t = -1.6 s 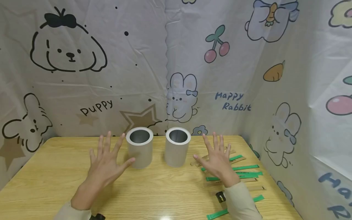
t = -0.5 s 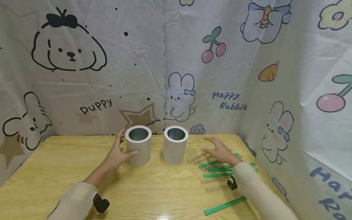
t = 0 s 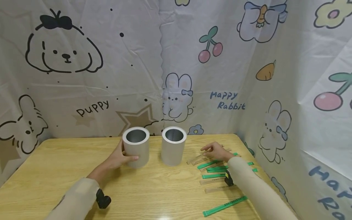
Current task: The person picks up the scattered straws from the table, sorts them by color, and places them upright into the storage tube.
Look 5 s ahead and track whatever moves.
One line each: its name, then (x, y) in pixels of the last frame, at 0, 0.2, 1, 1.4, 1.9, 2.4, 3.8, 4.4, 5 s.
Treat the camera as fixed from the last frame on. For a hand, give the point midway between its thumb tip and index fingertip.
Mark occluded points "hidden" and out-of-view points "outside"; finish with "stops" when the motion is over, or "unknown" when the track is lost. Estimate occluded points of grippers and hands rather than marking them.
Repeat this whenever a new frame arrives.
brown paper-wrapped straw: (204, 155) (204, 155) (205, 154) (202, 135) (180, 96) (144, 118) (146, 130) stops
brown paper-wrapped straw: (211, 157) (211, 157) (211, 157) (211, 157) (211, 157) (211, 157) (208, 150) (175, 104) (127, 132)
right hand: (201, 150) (200, 153) (200, 154) (200, 136) (178, 99) (149, 116) (203, 147) (175, 103) (153, 121)

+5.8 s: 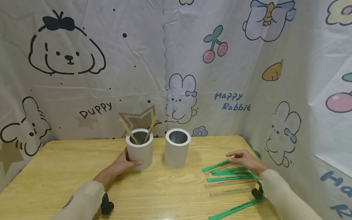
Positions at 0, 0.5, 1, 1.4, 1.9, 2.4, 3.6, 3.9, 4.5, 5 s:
brown paper-wrapped straw: (224, 166) (224, 166) (225, 165) (224, 164) (226, 161) (210, 120) (149, 130) stops
brown paper-wrapped straw: (230, 183) (230, 183) (230, 183) (230, 183) (230, 183) (230, 183) (230, 183) (230, 183) (232, 185) (219, 158)
right hand: (225, 155) (226, 164) (227, 164) (224, 162) (224, 160) (205, 124) (206, 156) (226, 177) (228, 181) (212, 157)

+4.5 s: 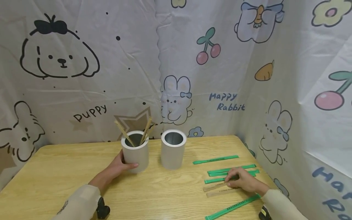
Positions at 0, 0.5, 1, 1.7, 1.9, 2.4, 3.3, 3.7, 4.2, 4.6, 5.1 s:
brown paper-wrapped straw: (228, 184) (214, 158) (159, 113) (129, 130) stops
brown paper-wrapped straw: (234, 191) (234, 191) (234, 191) (234, 191) (234, 191) (234, 191) (234, 191) (232, 189) (207, 138) (163, 102) (137, 117)
right hand: (224, 180) (208, 157) (156, 118) (135, 129) (147, 135) (201, 155) (228, 187) (227, 185) (205, 139) (159, 108) (137, 117)

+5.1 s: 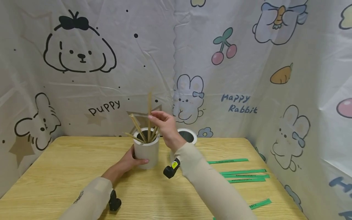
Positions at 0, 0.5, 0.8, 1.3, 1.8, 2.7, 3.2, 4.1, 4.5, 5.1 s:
brown paper-wrapped straw: (150, 114) (146, 129) stops
right hand: (151, 115) (162, 122) (171, 129) (183, 140) (188, 149) (196, 161) (201, 162) (206, 167) (208, 167) (213, 168)

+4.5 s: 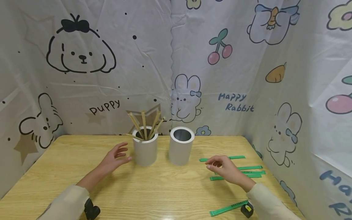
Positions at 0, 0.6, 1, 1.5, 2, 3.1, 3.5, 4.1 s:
left hand: (131, 149) (131, 155) (137, 160) (146, 162) (159, 164) (172, 155) (174, 150) (175, 149)
right hand: (205, 163) (210, 165) (214, 164) (218, 163) (220, 162) (220, 155) (219, 157) (218, 159)

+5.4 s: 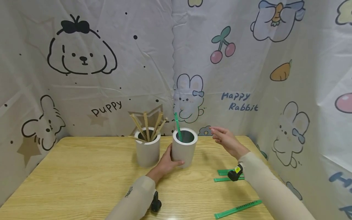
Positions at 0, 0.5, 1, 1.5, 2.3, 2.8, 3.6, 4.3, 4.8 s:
green paper-wrapped straw: (242, 170) (242, 170) (242, 169) (241, 165) (216, 117) (182, 128) stops
green paper-wrapped straw: (244, 174) (244, 174) (244, 174) (244, 174) (244, 174) (244, 174) (244, 174) (234, 145) (214, 108)
right hand: (209, 129) (231, 166) (231, 168) (234, 164) (214, 116) (198, 124) (237, 166) (228, 141) (214, 105)

